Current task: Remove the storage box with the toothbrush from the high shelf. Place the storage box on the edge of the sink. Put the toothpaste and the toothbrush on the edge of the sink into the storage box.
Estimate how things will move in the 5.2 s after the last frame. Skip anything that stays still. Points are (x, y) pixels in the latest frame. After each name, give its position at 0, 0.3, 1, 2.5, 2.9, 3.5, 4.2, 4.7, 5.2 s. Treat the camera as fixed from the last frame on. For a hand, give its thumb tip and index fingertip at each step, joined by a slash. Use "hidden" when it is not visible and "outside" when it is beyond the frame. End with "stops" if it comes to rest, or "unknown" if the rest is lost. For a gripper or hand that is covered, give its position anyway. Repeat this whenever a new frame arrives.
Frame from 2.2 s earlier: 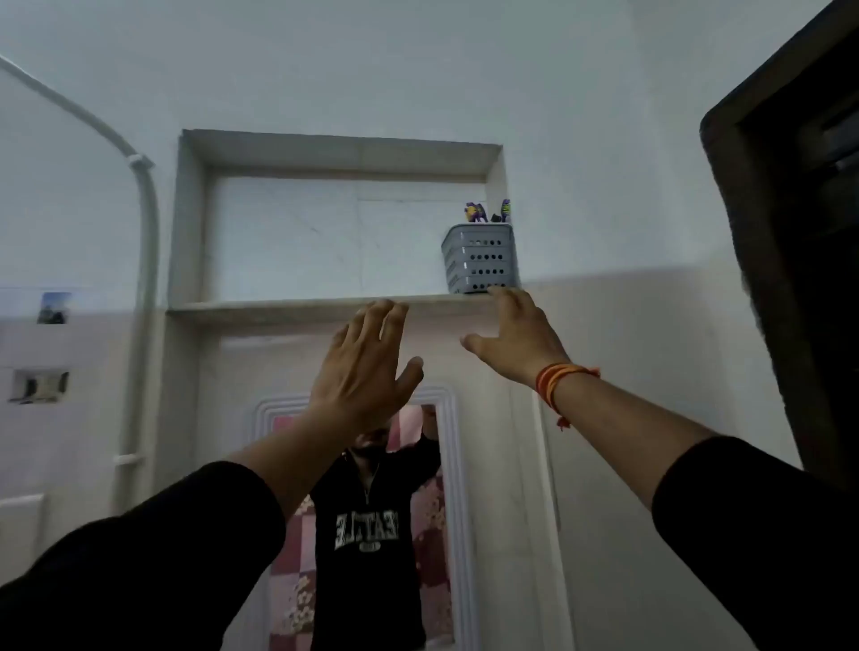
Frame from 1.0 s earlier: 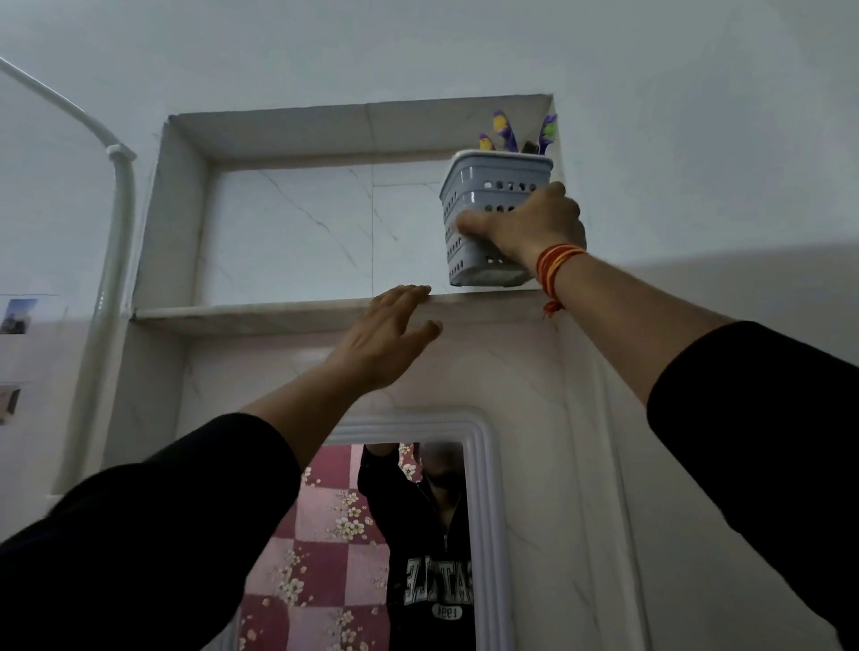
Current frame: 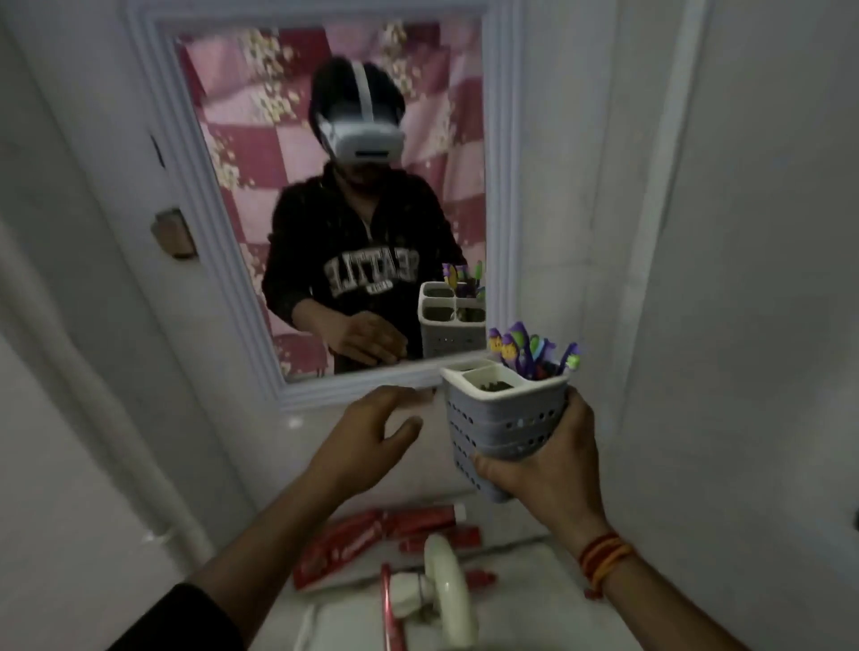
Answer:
gray perforated storage box with toothbrushes: (505, 423) (515, 523) (530, 584) (544, 597) (533, 585) (520, 574) (514, 572) (512, 573) (526, 585)
short red toothpaste tube: (442, 540) (442, 540) (468, 542) (554, 565) (548, 555) (536, 547) (521, 536) (519, 537) (527, 539)
slim red toothpaste tube: (472, 580) (472, 580) (472, 580) (471, 570) (487, 486) (524, 538) (530, 532) stops
flattened red toothpaste tube: (391, 611) (391, 611) (391, 611) (391, 611) (391, 611) (391, 611) (391, 611) (351, 611) (499, 586)
left hand: (419, 416)/(422, 393) (445, 511)/(446, 502) (462, 538)/(455, 532) (474, 574)/(455, 554) (503, 475)/(497, 475) (522, 525)/(529, 529) (380, 583)/(368, 603) (352, 534)/(358, 545) (499, 568)/(489, 547)
right hand: (475, 471)/(541, 383) (484, 580)/(556, 507) (484, 650)/(551, 593) outside/(552, 618) outside/(544, 603) (488, 649)/(537, 567) (494, 645)/(535, 570) (492, 646)/(532, 564) (503, 645)/(538, 564)

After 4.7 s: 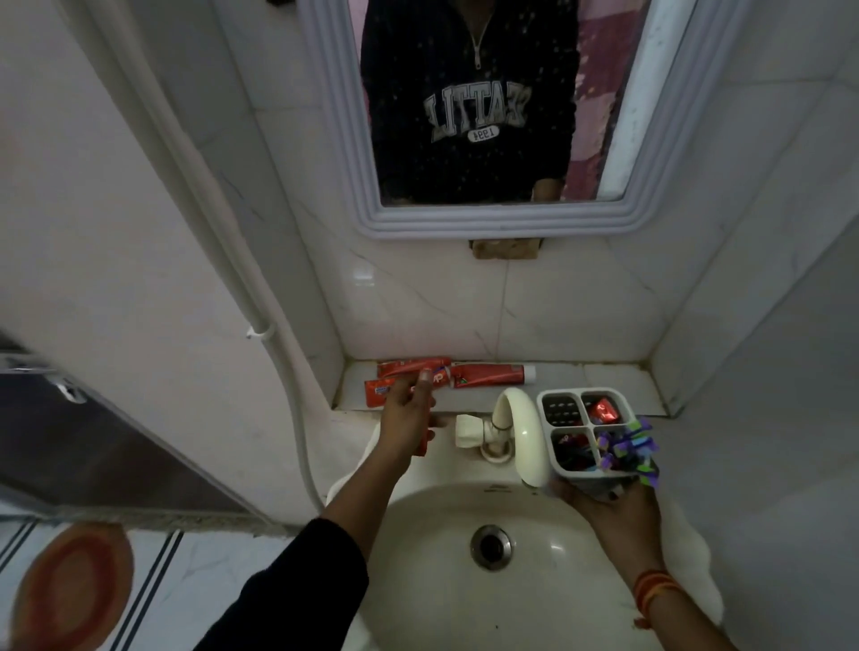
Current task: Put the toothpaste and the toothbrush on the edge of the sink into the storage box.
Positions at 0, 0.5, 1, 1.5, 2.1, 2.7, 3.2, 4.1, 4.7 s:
flattened red toothpaste tube: (424, 432) (577, 442) (576, 449) (573, 450) (572, 450) (574, 449) (574, 450) stops
red Colgate tube with white cap: (493, 375) (493, 375) (493, 375) (504, 374) (564, 351) (486, 421) (472, 415) (481, 389) (549, 321)
left hand: (430, 371)/(433, 382) (583, 430)/(574, 410) (555, 369)/(552, 368) (485, 382)/(488, 370) (580, 317)/(591, 316) (489, 387)/(490, 373) (500, 408)/(497, 412) (496, 391)/(486, 381) (571, 315)/(554, 305)
right hand: (550, 490)/(603, 436) (560, 492)/(610, 437) (560, 488)/(610, 436) (558, 491)/(608, 435) (569, 492)/(608, 443) (562, 482)/(618, 434) stops

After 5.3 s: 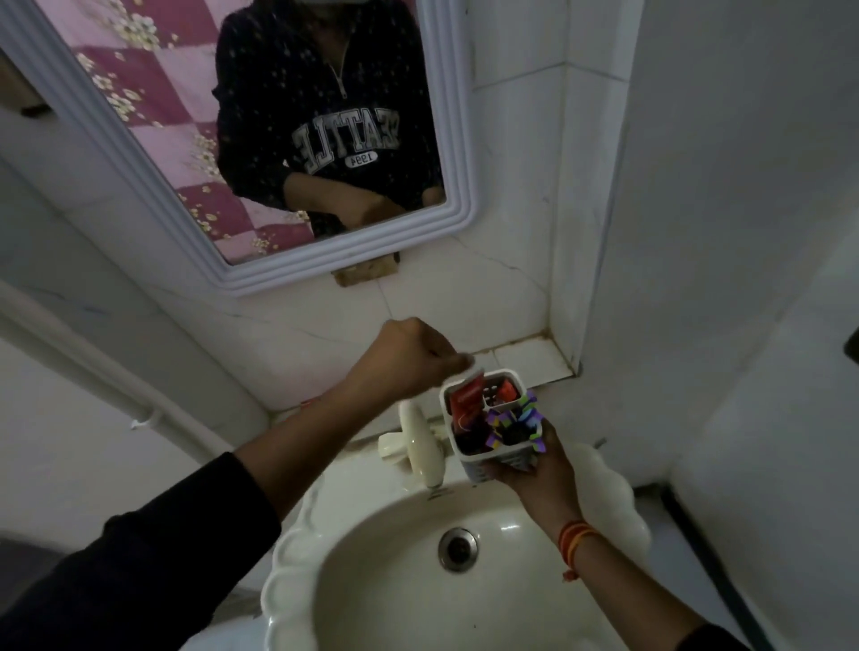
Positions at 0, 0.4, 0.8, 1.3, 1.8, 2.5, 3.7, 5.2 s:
gray perforated storage box with toothbrushes: (491, 423) (489, 420) (479, 418) (489, 421) (484, 418) (486, 418) (488, 422) (527, 344)
red Colgate tube with white cap: (467, 405) (469, 405) (463, 404) (469, 403) (473, 409) (477, 412) (462, 425) (503, 328)
red Closeup toothpaste tube: (311, 418) (319, 411) (326, 417) (413, 368) (465, 390) (465, 389) hidden (502, 307)
narrow red toothpaste tube: (306, 394) (306, 394) (306, 394) (306, 394) (306, 394) (358, 363) (429, 406) hidden
left hand: (468, 356)/(453, 371) (354, 412)/(361, 391) (353, 417)/(344, 393) (422, 371)/(438, 344) (390, 364)/(383, 363) (409, 376)/(402, 366) (445, 393)/(443, 379) (473, 314)/(471, 335)
right hand: (480, 471)/(510, 413) (469, 475)/(507, 404) (461, 478)/(499, 413) (474, 473)/(499, 417) (467, 474)/(499, 412) (471, 476)/(502, 413) (476, 472)/(507, 412) (524, 392)/(549, 370)

